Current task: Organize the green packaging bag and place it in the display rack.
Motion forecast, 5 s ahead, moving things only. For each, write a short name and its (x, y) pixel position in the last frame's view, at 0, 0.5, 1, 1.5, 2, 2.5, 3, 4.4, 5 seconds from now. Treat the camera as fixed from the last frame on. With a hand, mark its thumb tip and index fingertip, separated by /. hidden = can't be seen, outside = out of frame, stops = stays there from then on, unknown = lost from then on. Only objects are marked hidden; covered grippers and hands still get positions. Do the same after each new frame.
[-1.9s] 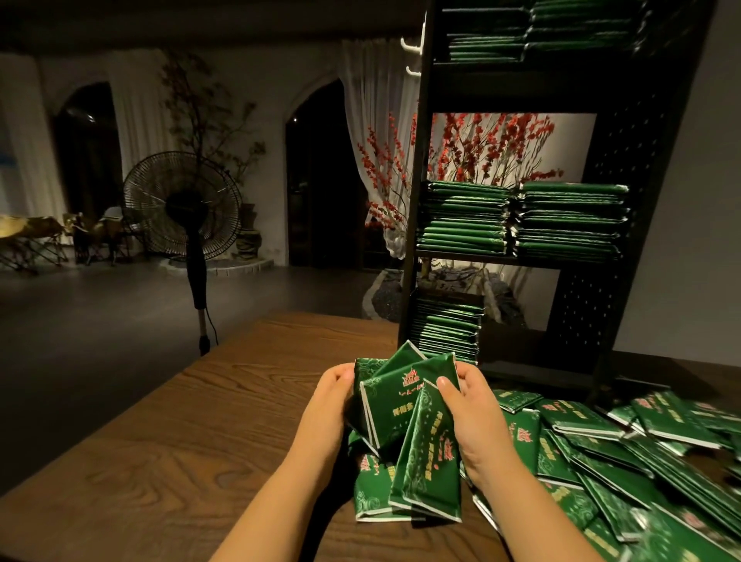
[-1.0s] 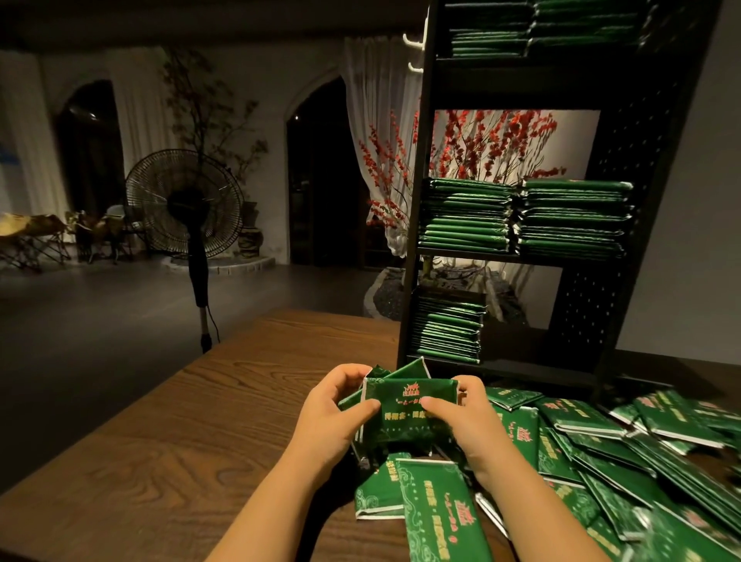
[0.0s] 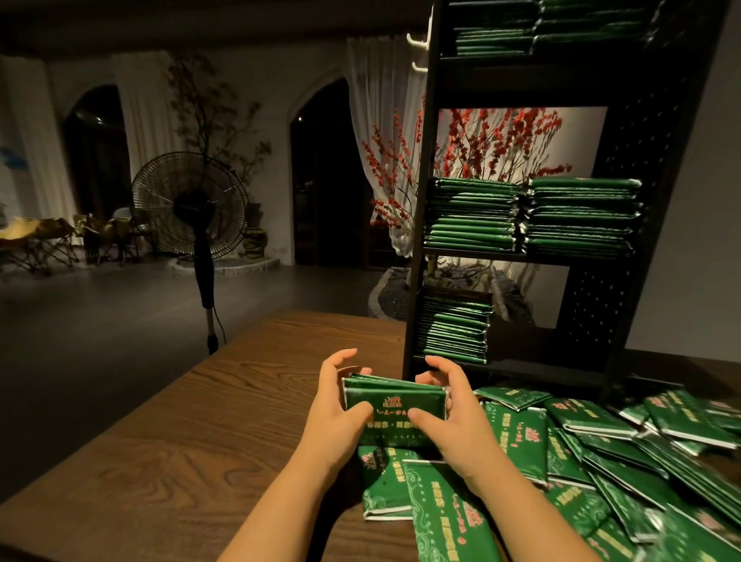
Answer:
stack of green packets: (394, 410) (404, 411) (418, 380) (505, 358) (484, 357) (469, 349) (464, 340) (449, 346) (449, 346)
stack of green packets: (388, 484) (388, 484) (388, 484) hidden hidden hidden hidden (402, 475) (407, 492)
left hand: (367, 409)/(360, 350) (372, 427)/(379, 400) (379, 402)/(391, 386) (457, 374)/(457, 384) (438, 367)/(434, 375) (429, 362)/(429, 366) (432, 350)/(435, 365) (384, 404)/(389, 401) (391, 382)/(390, 380)
right hand: (410, 412)/(422, 359) (420, 421)/(432, 379) (436, 390)/(442, 369) (516, 374)/(518, 372) (491, 376)/(495, 378) (475, 367)/(481, 370) (480, 365)/(479, 362) (431, 423)/(418, 419) (381, 433)/(373, 401)

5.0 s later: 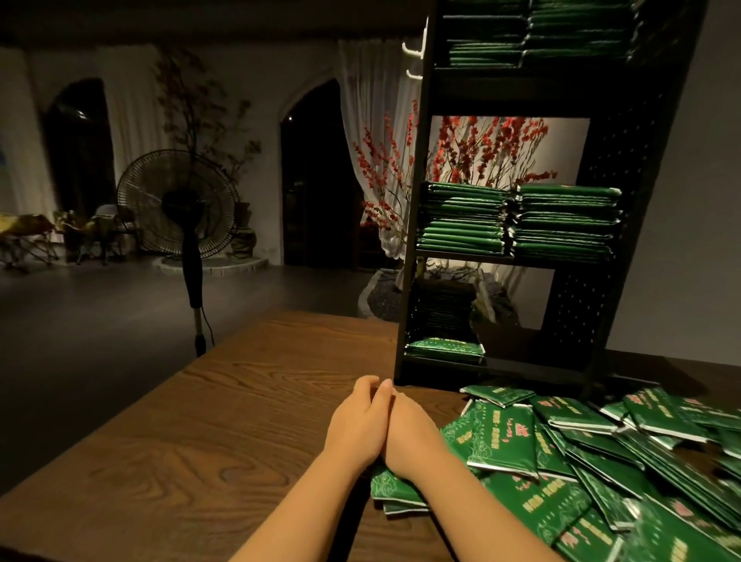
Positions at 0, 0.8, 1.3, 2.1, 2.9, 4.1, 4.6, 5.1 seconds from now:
stack of green packets: (399, 484) (401, 400) (377, 398) (382, 400) (463, 351) (445, 338) stops
pile of loose green packets: (556, 469) (556, 469) (556, 469) (556, 469) (556, 469) (556, 469) (556, 469) (668, 518)
left hand: (385, 378)/(383, 377) (399, 400)/(376, 365) (355, 384)/(343, 362) (355, 408)/(344, 397) (451, 359)/(455, 368) (430, 352)/(433, 351) (571, 424)/(574, 409) outside/(656, 462)
right hand: (375, 428)/(367, 397) (450, 365)/(437, 383) (396, 378)/(411, 363) (408, 401)/(411, 379) (489, 363)/(483, 354) (469, 362)/(474, 354) (570, 376)/(561, 372) (664, 455)/(666, 418)

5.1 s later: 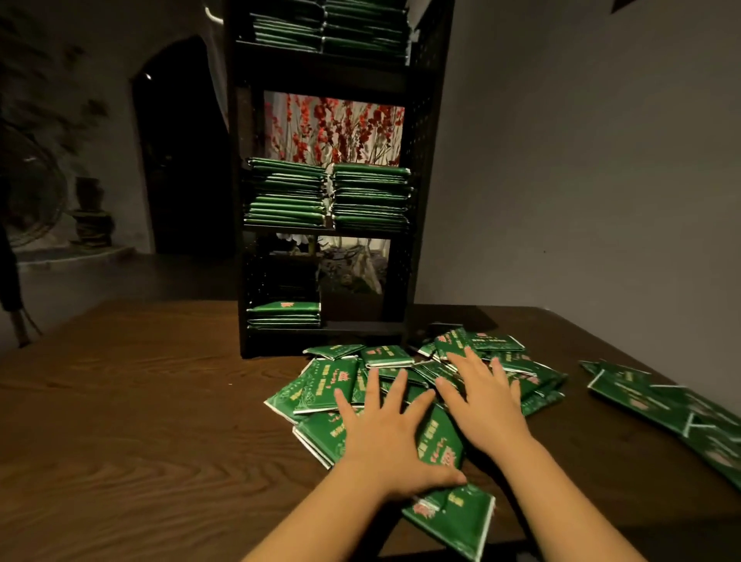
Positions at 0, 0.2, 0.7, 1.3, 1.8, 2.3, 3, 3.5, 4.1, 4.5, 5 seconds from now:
stack of green packets: hidden hidden hidden hidden (334, 498) (333, 469) (345, 445) (302, 372) (281, 323) (296, 338) (289, 356)
pile of loose green packets: (405, 417) (400, 415) (365, 421) (324, 421) (322, 421) (308, 405) (300, 410) stops
left hand: (462, 475)/(433, 383) (435, 456)/(409, 373) (392, 461)/(376, 381) (343, 454)/(328, 373) (336, 523)/(339, 428) (335, 496)/(336, 416) (334, 469)/(344, 419) (243, 339)/(291, 345) (273, 320)/(276, 306) (263, 348)/(243, 306) (266, 357)/(256, 338)
right hand: (437, 376)/(446, 350) (423, 396)/(431, 369) (390, 402)/(405, 378) (355, 397)/(373, 372) (352, 433)/(371, 400) (350, 495)/(373, 393) (377, 439)/(368, 413) (368, 363)/(347, 367) (298, 327)/(306, 309) (312, 342)/(325, 312) (302, 355)/(313, 315)

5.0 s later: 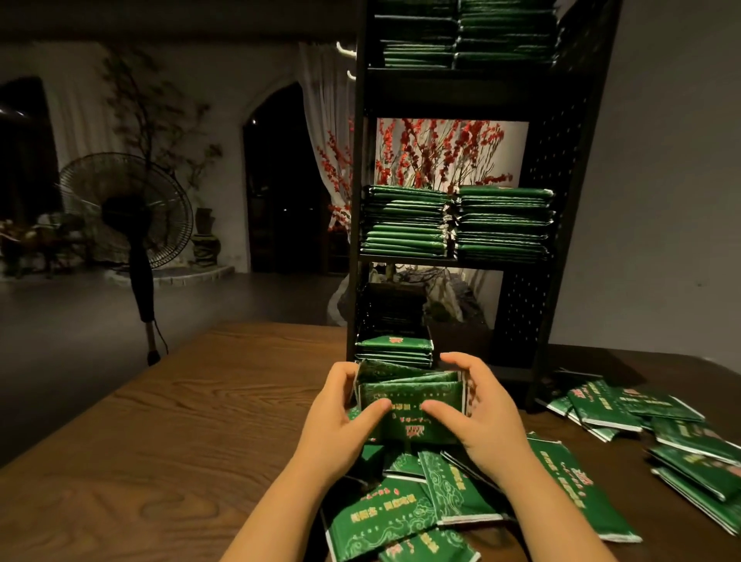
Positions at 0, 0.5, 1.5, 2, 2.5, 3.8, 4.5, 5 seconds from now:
stack of green packets: (411, 406) (412, 411) (405, 340) (401, 335) (394, 335) stops
stack of green packets: hidden hidden hidden hidden hidden (407, 393) (403, 428) (402, 433)
left hand: (384, 402)/(373, 380) (389, 422)/(395, 402) (380, 336)/(369, 368) (370, 335)/(375, 344) (361, 349)/(368, 354) (342, 390)/(340, 379) (359, 366)/(394, 403) (387, 421)/(384, 393)
right hand: (423, 404)/(437, 359) (420, 419)/(445, 365) (437, 344)/(446, 365) (436, 325)/(429, 334) (445, 355)/(438, 354) (459, 358)/(441, 371) (427, 386)/(417, 362) (414, 408)/(413, 379)

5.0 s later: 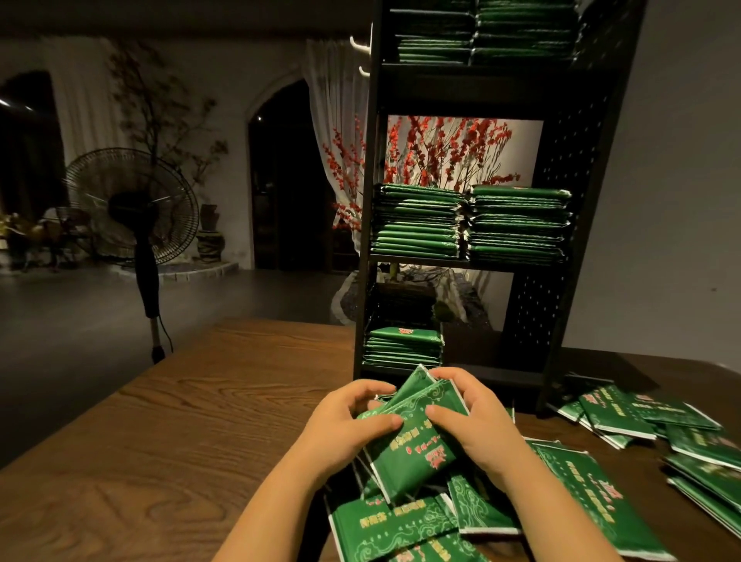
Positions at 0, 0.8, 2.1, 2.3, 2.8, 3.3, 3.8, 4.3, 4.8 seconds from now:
stack of green packets: (413, 435) (414, 400) (410, 415) (409, 416) (408, 418) (414, 388) (422, 323) (411, 323) (408, 324)
left hand: (398, 422)/(395, 394) (393, 401)/(379, 381) (393, 421)/(383, 370) (386, 424)/(387, 370) (379, 426)/(378, 388) (384, 390)/(388, 387) (395, 337)/(398, 344) (388, 320)/(397, 329) (375, 355)/(379, 357)
right hand: (425, 410)/(425, 380) (429, 403)/(429, 382) (423, 413)/(426, 359) (423, 416)/(427, 362) (428, 425)/(431, 389) (442, 402)/(437, 384) (454, 334)/(450, 340) (450, 321)/(444, 328) (451, 353)/(439, 353)

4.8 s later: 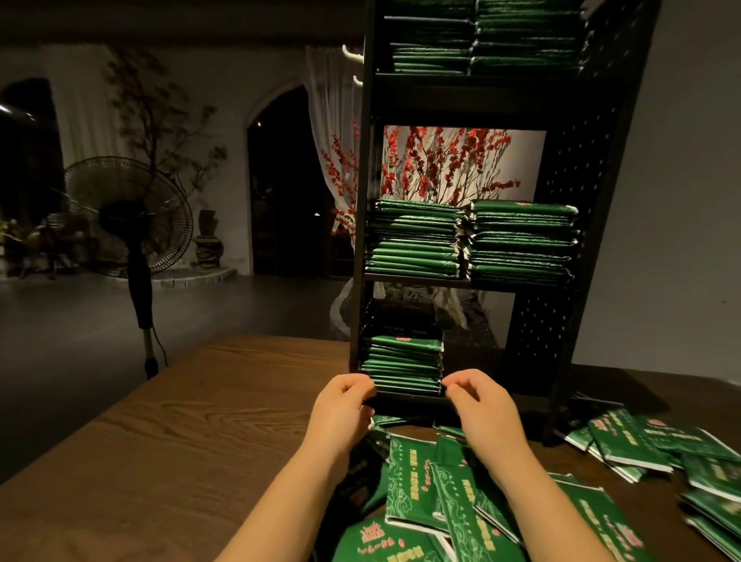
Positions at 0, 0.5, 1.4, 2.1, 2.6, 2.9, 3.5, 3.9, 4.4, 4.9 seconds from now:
stack of green packets: (408, 481) (392, 476) (385, 459) (386, 448) (377, 443) (363, 422) (368, 461) (371, 460) (378, 423) (393, 408)
left hand: (370, 382)/(374, 385) (361, 470)/(344, 432) (376, 437)/(367, 412) (369, 419)/(352, 387) (383, 427)/(370, 396) (364, 427)/(353, 388) (326, 475)/(344, 442) (331, 468)/(326, 460) (339, 440)/(351, 438) (352, 432)/(358, 444)
right hand: (451, 381)/(439, 382) (421, 463)/(410, 429) (392, 469)/(404, 398) (411, 434)/(408, 383) (406, 420)/(423, 381) (394, 447)/(403, 415) (392, 471)/(407, 417) (398, 476)/(409, 427) (408, 440)/(412, 418) (424, 416)/(425, 424)

